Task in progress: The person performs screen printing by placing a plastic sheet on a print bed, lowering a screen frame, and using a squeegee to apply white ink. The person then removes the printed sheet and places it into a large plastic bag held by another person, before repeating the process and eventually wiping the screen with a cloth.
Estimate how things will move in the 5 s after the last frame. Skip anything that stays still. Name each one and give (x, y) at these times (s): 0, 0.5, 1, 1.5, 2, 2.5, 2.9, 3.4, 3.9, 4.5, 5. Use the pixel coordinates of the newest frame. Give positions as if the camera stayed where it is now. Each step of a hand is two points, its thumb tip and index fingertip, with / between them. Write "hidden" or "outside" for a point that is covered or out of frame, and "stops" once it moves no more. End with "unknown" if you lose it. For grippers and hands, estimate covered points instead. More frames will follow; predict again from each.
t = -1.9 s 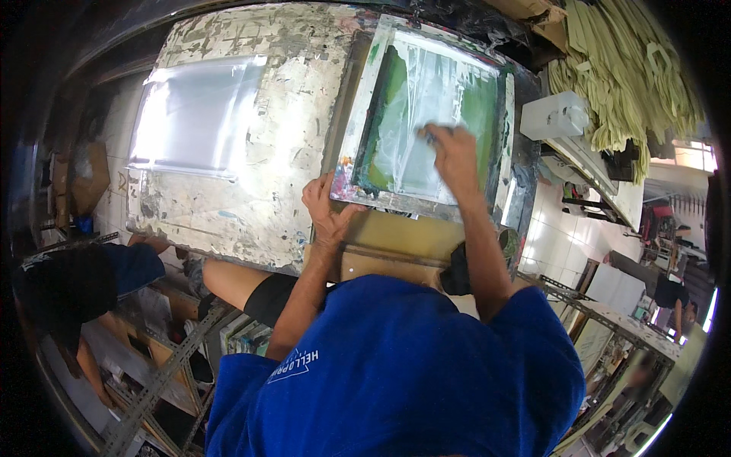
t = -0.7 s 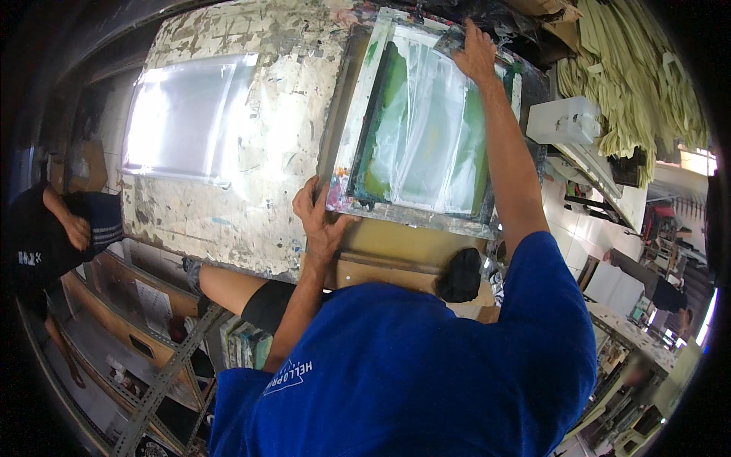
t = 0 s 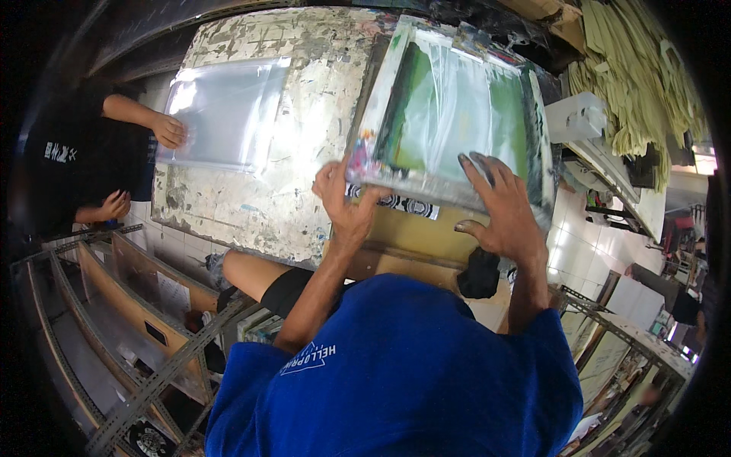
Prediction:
screen printing frame with green mesh: (455, 117) (468, 74) (470, 60) (473, 66) (469, 101) (463, 141) (450, 130) (452, 115) stops
clear plastic sheet printed with "change": hidden (407, 137) (361, 120) (216, 185) (211, 192) stops
left hand: (379, 188)/(349, 155) (332, 161)/(323, 159) (268, 129)/(270, 124) (169, 213)/(171, 211) (202, 193)/(203, 182) (334, 170)/(368, 159) (345, 172)/(367, 167) (319, 222)/(323, 210) (219, 229)/(207, 214) (199, 229)/(185, 219) (208, 216)/(197, 201)
right hand: (471, 203)/(473, 146) (536, 147)/(551, 101) (547, 132)/(561, 83) (543, 134)/(557, 84) (509, 168)/(521, 126) (539, 233)/(554, 232) (529, 221)/(537, 214) (414, 157)/(423, 134) (291, 125)/(300, 106) (279, 100)/(309, 76) (280, 73)/(286, 47)

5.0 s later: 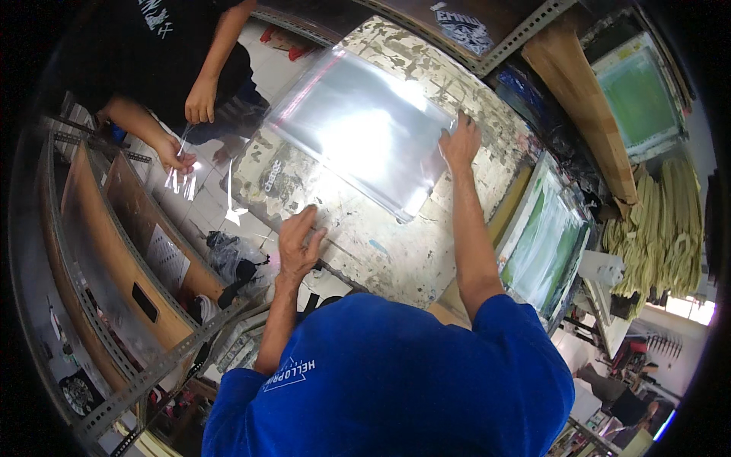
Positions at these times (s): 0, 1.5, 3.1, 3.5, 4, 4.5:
stack of clear plastic bags: (363, 131) (354, 133) (388, 180) (392, 183) (393, 218) (387, 215)
left hand: (325, 231)/(316, 207) (352, 190)/(336, 183) (345, 197)/(325, 194) (355, 191)/(336, 182) (359, 222)/(349, 214) (332, 215)/(331, 213)
right hand: (444, 132)/(461, 114) (422, 117)/(422, 105) (442, 177)/(444, 170) (443, 186)/(447, 170) (422, 228)/(435, 225) (446, 219)/(443, 221)

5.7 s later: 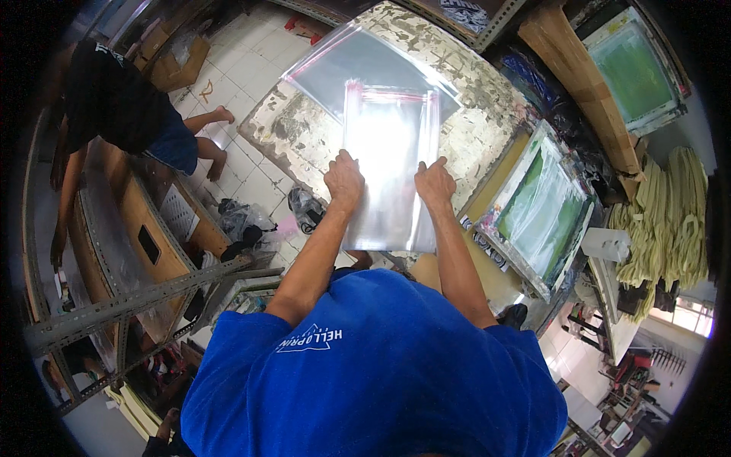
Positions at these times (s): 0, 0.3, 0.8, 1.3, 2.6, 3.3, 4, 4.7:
stack of clear plastic bags: (389, 167) (382, 162) (398, 114) (397, 115) (404, 110) (408, 119) (375, 126) (378, 181)
left hand: (357, 161)/(347, 162) (339, 150)/(337, 153) (337, 162)/(324, 151) (347, 138)/(341, 134) (349, 149)/(338, 139) (354, 151)/(348, 145) (343, 160)/(340, 157) (350, 199)/(353, 201)
right hand: (421, 165)/(436, 169) (425, 158)/(430, 163) (448, 180)/(457, 168) (454, 155)/(462, 148) (450, 169)/(456, 158) (448, 164)/(452, 158) (443, 148)/(445, 143) (430, 239)/(419, 244)

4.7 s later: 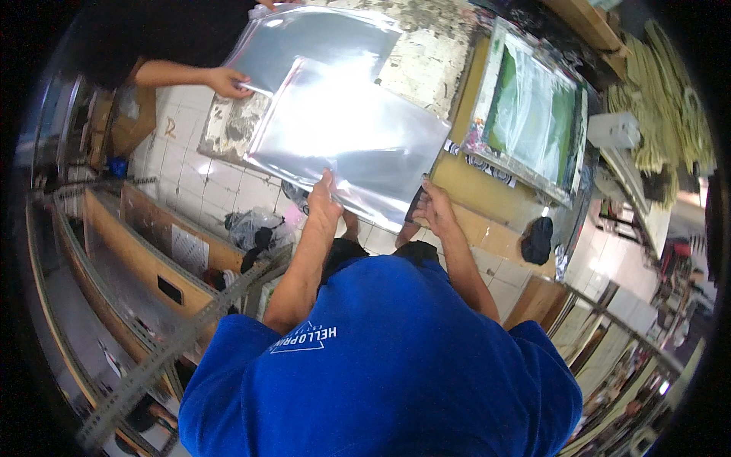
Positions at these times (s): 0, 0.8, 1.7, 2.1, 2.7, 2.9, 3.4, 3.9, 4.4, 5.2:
stack of clear plastic bags: (348, 141) (347, 140) (349, 139) (346, 138) (352, 79) (347, 92) (324, 95) (354, 138) (365, 78) (358, 108)
left hand: (329, 169)/(334, 169) (261, 124)/(264, 124) (276, 128)/(266, 133) (282, 111)/(284, 112) (273, 102)/(273, 97) (291, 118)/(290, 112) (269, 109)/(269, 107) (289, 121)/(286, 117) (277, 102)/(274, 96) (274, 97)/(274, 95)
right hand: (423, 179)/(414, 187) (412, 192)/(424, 180) (415, 187)/(432, 177) (415, 170)/(429, 165) (423, 156)/(438, 147) (416, 161)/(430, 154) (432, 151)/(445, 141) (424, 164)/(433, 158) (423, 158)/(444, 148) (443, 150)/(453, 136)

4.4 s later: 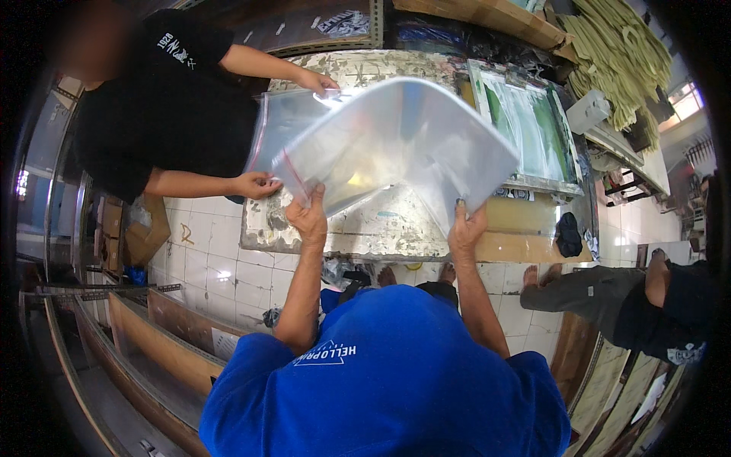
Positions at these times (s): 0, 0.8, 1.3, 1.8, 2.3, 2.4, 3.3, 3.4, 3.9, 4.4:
stack of clear plastic bags: (394, 146) (393, 175) (405, 197) (412, 214) (424, 214) (426, 216) (500, 170) (497, 150) (484, 146) (485, 142)
left hand: (321, 184)/(315, 180) (315, 180)/(313, 179) (337, 199)/(332, 206) (342, 238)/(339, 242) (348, 260)/(340, 261) (347, 267)/(337, 267) (438, 155)/(432, 156) (432, 137)/(426, 138) (425, 136)/(405, 134) (421, 132)/(412, 133)
right hand: (459, 201)/(472, 188) (471, 190)/(474, 175) (472, 203)/(474, 191) (478, 207)/(483, 183) (487, 201)/(490, 175) (485, 201)/(487, 173) (545, 184)/(547, 177) (544, 162)/(546, 157) (530, 154)/(539, 143) (534, 203)/(541, 180)

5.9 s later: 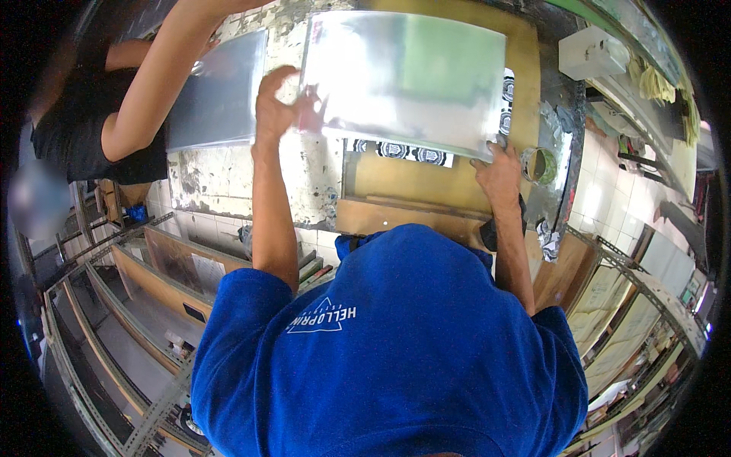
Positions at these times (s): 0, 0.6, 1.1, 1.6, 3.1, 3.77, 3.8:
screen printing frame with green mesh: (623, 40) (623, 40) (623, 40) (623, 40) outside outside outside
left hand: (311, 95)/(299, 71) (334, 140)/(334, 132) (331, 141)/(334, 134) (333, 141)/(333, 135) (501, 75)/(501, 53) (500, 85)/(503, 75) (500, 87)/(502, 77)
right hand: (475, 164)/(489, 145) (478, 163)/(490, 141) (478, 163)/(490, 140) (459, 95)/(475, 72) unknown

